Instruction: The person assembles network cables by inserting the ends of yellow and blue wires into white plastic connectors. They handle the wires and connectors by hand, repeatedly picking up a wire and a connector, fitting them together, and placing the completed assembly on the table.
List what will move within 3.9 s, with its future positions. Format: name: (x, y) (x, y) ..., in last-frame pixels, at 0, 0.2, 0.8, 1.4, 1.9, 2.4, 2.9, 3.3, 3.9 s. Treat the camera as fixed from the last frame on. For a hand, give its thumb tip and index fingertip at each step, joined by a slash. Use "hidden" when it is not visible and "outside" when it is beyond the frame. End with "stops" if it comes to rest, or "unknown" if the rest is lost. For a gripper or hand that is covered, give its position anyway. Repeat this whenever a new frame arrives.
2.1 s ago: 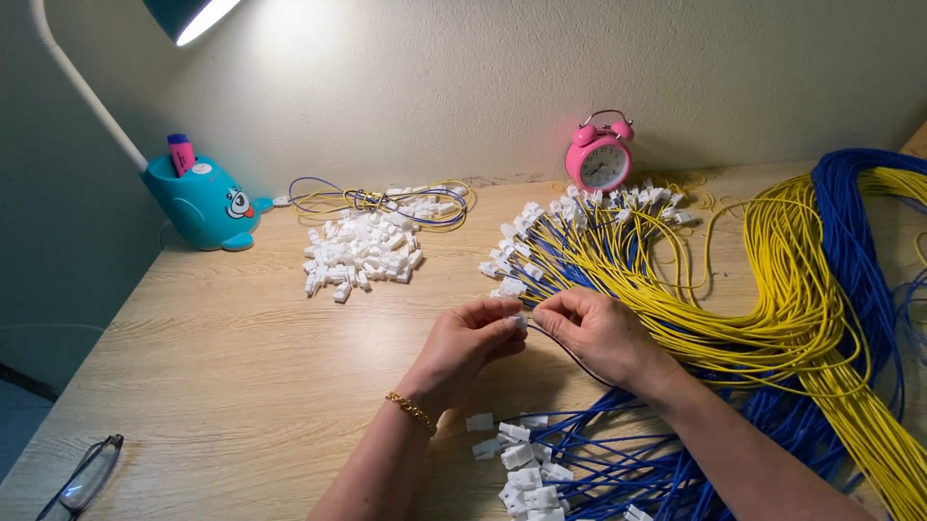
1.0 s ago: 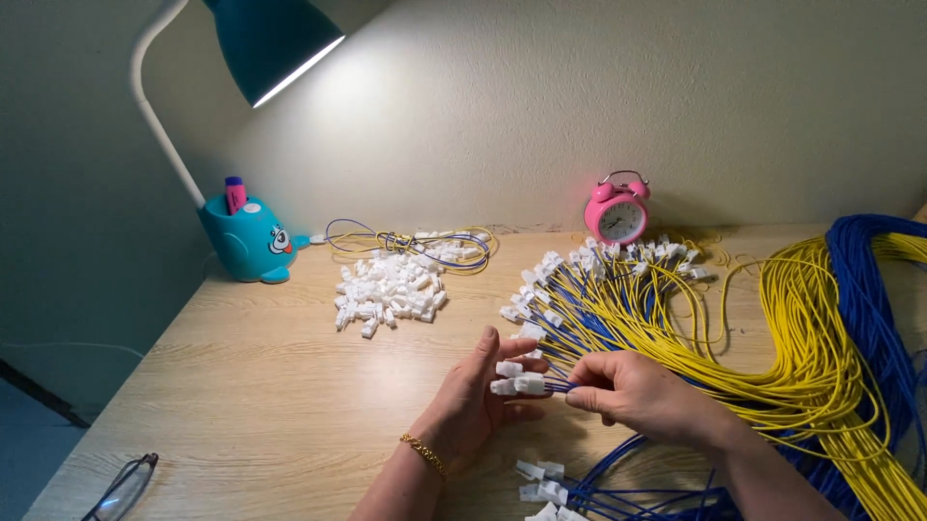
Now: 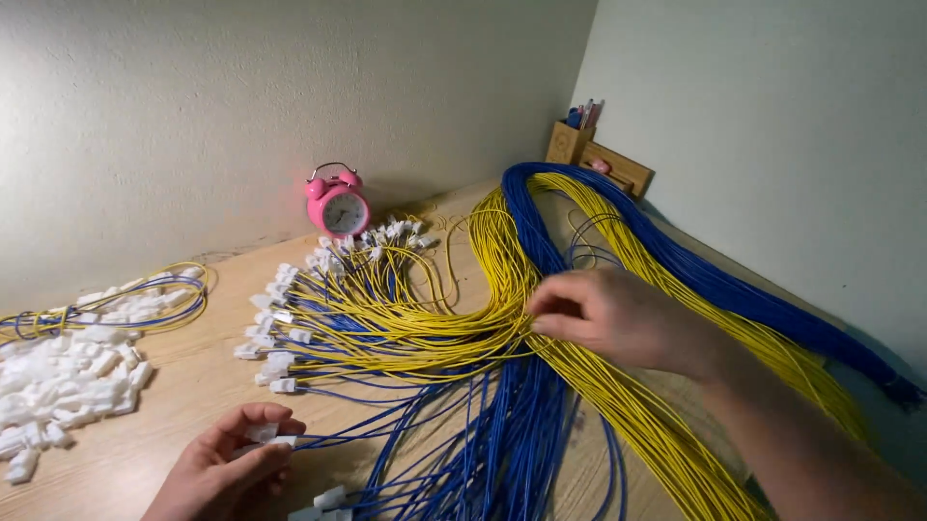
large bundle of yellow wires with metal tips: (626, 412) (626, 412) (665, 458) (669, 442) (659, 429) (629, 419) (653, 408) (650, 407) (641, 405)
few blue wires with white connectors: (272, 437) (274, 448) (287, 501) (272, 492) stops
left hand: (284, 446)/(288, 421) (283, 459)/(294, 429) (321, 508)/(318, 463) (640, 510)/(662, 443) outside/(663, 511) outside/(632, 507) (632, 509)/(606, 491) (638, 469)/(608, 452) (608, 367)/(625, 379)
right hand: (538, 331)/(528, 324) (647, 387)/(645, 384) (720, 494)/(725, 469) (710, 469)/(728, 491) (632, 416)/(644, 381) (606, 423)/(624, 416) (629, 409)/(643, 408) (637, 422)/(630, 363) (622, 379)/(616, 399)

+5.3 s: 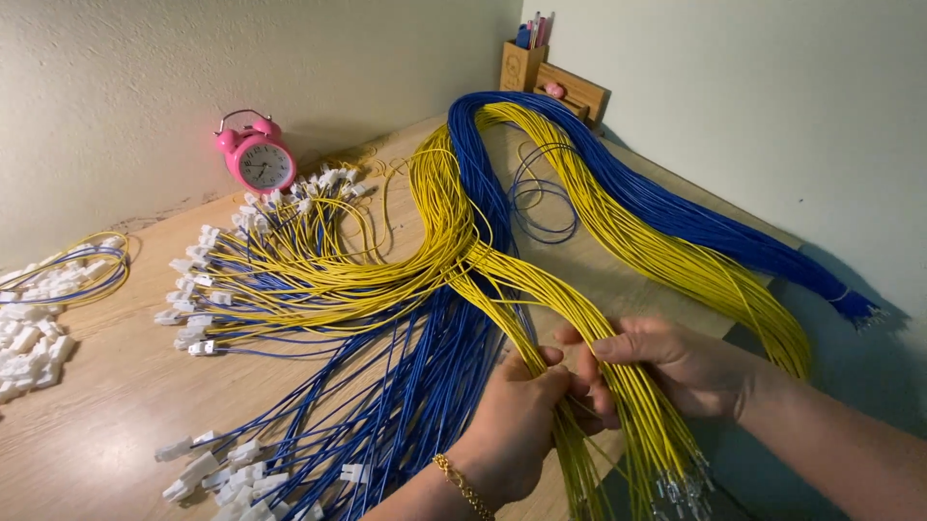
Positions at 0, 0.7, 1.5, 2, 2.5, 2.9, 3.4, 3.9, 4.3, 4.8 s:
large bundle of yellow wires with metal tips: (601, 340) (638, 246) (447, 262) stops
small bunch of yellow wires with metal tips: (539, 369) (456, 384) (249, 344) (197, 315) (190, 325) (196, 326) (196, 318) (209, 308) (201, 330) (226, 299)
left hand: (568, 366)/(563, 356) (488, 383)/(487, 385) (247, 348)/(224, 351) outside/(55, 273) outside/(64, 281) (47, 310)/(140, 280) (201, 336)/(194, 331) (167, 346)/(165, 356) (141, 393)/(136, 368) (177, 466)/(168, 457)
right hand: (596, 348)/(563, 344) (689, 283)/(666, 290) (241, 402)/(238, 382) (201, 323)/(217, 341) (184, 339)/(197, 352) (174, 328)/(219, 339) (198, 347)/(213, 348) (179, 333)/(205, 324) (185, 361)/(211, 365) (219, 320)/(232, 331)

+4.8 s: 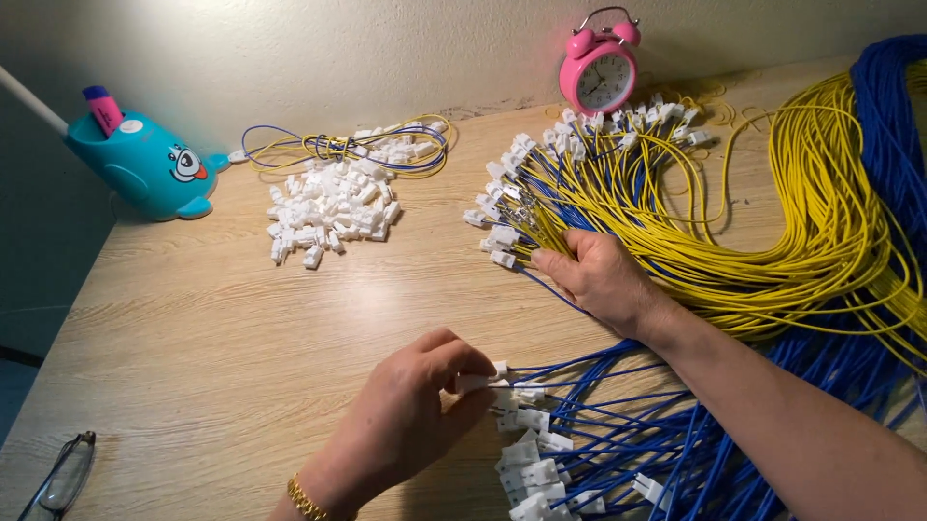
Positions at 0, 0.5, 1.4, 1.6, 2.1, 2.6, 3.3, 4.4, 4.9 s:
white connector on a blue wire: (475, 381) (472, 376) (497, 268) (501, 268) (497, 272) (498, 269) (498, 269) (512, 277) (500, 267)
left hand: (487, 395)/(485, 384) (486, 393)/(482, 343) (494, 266)/(500, 261) (487, 257)/(496, 259) (486, 257)/(504, 263) (487, 256)/(504, 264) (489, 256)/(507, 264) (503, 260)/(514, 265) (489, 251)/(491, 255)
right hand: (537, 255)/(543, 271) (531, 261)/(517, 245) (537, 239)/(550, 258) (533, 240)/(544, 265) (519, 246)/(535, 264) (536, 255)/(549, 265) (535, 251)/(547, 263) (532, 267)/(541, 274) (543, 250)/(547, 266)

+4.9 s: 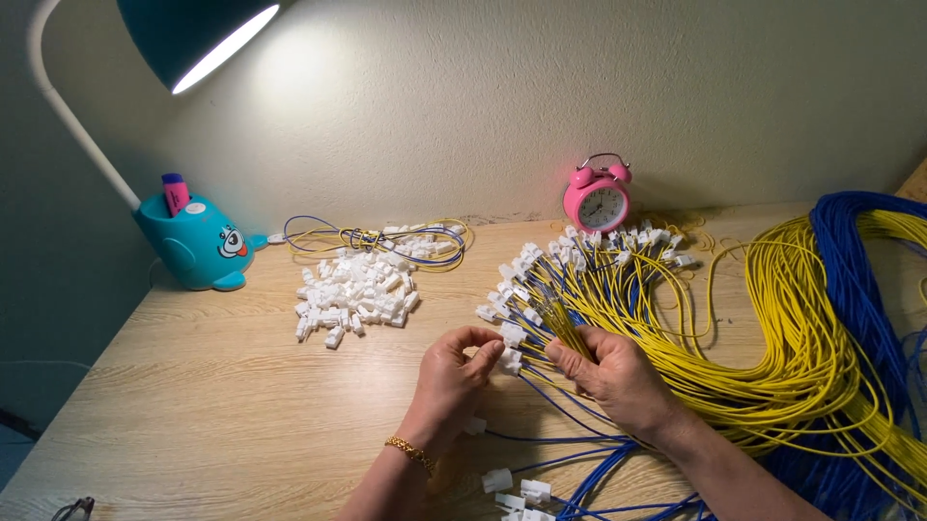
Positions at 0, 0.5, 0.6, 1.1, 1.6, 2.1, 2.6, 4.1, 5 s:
small bunch of yellow wires with metal tips: (568, 333) (552, 354) (553, 349) (564, 338) (568, 339) (560, 355) (566, 342) (558, 351) (561, 355)
white connector on a blue wire: (510, 360) (506, 382) (506, 381) (509, 379) (509, 381) (508, 380) hidden hidden hidden
white connector on a blue wire: (475, 426) (475, 426) (475, 426) (475, 426) (475, 426) (477, 437) (510, 358) (512, 364) (520, 371)
left hand: (501, 344)/(503, 348) (510, 337)/(514, 346) (511, 338)/(516, 344) (513, 345)/(517, 348) (518, 354)/(525, 349) (469, 439)/(474, 416) (496, 359)/(500, 347) (507, 364)/(512, 358) (519, 368)/(522, 357)
right hand: (552, 348)/(555, 363) (533, 372)/(526, 364) (541, 362)/(534, 363) (546, 352)/(532, 338) (547, 354)/(530, 340) (540, 371)/(547, 373) (548, 362)/(553, 364) (543, 364)/(563, 382) (544, 375)/(548, 375)

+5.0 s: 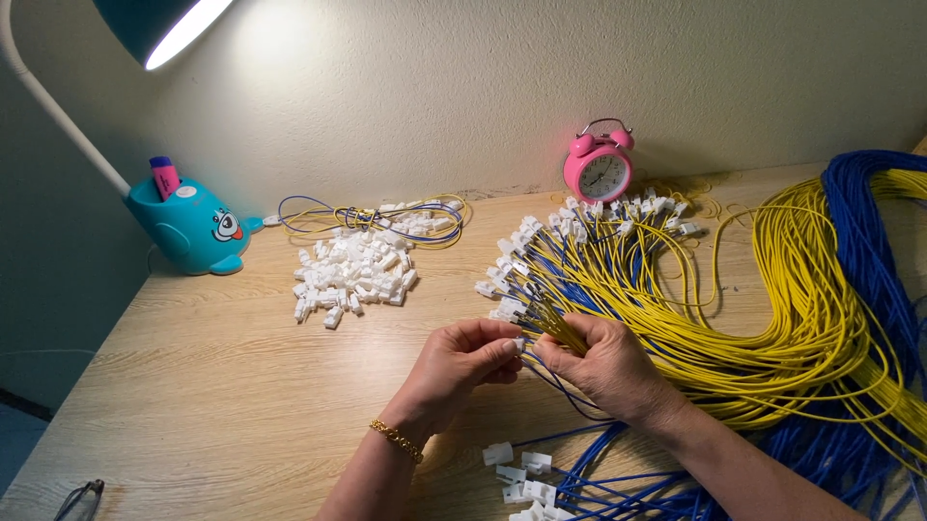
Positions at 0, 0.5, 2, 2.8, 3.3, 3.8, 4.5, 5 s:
small bunch of yellow wires with metal tips: (559, 329) (570, 304) (578, 297) (569, 319) stops
white connector on a blue wire: (517, 346) (506, 330) (507, 353) (487, 366) (485, 363) hidden hidden hidden
white connector on a blue wire: (498, 453) (498, 453) (498, 453) (498, 453) (499, 445) (504, 359) (508, 339) (510, 343)
left hand: (516, 343)/(520, 332) (494, 333)/(497, 324) (513, 325)/(504, 314) (496, 341)/(491, 336) (503, 465)/(490, 435) (505, 363)/(509, 352) (505, 337)/(504, 326) (503, 342)/(513, 332)
right hand: (543, 349)/(547, 349) (551, 317)/(554, 336) (559, 310)/(556, 330) (538, 341)/(547, 337) (541, 341)/(544, 334) (544, 345)/(544, 336) (543, 346)/(544, 345) (556, 349)/(556, 345)

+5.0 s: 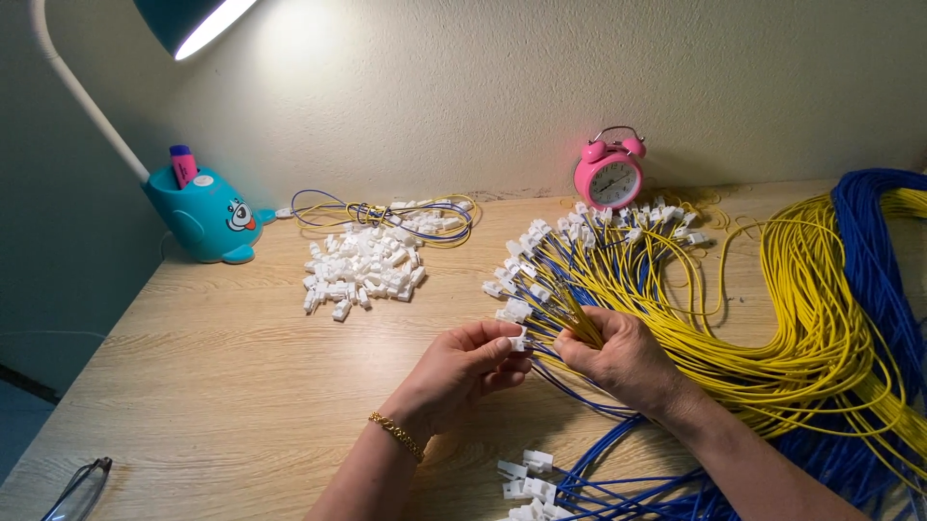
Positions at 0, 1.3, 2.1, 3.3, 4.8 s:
small bunch of yellow wires with metal tips: (579, 321) (568, 332) (561, 334) (579, 326) (562, 395)
white connector on a blue wire: (517, 342) (526, 350) (515, 359) (503, 373) (511, 408)
left hand: (511, 341)/(521, 331) (527, 346)/(532, 343) (522, 323)/(525, 324) (518, 332)/(515, 314) (568, 487)/(552, 475)
right hand: (562, 350)/(563, 346) (544, 348)/(541, 352) (542, 350)/(521, 343) (528, 336)/(550, 352) (588, 446)/(579, 425)

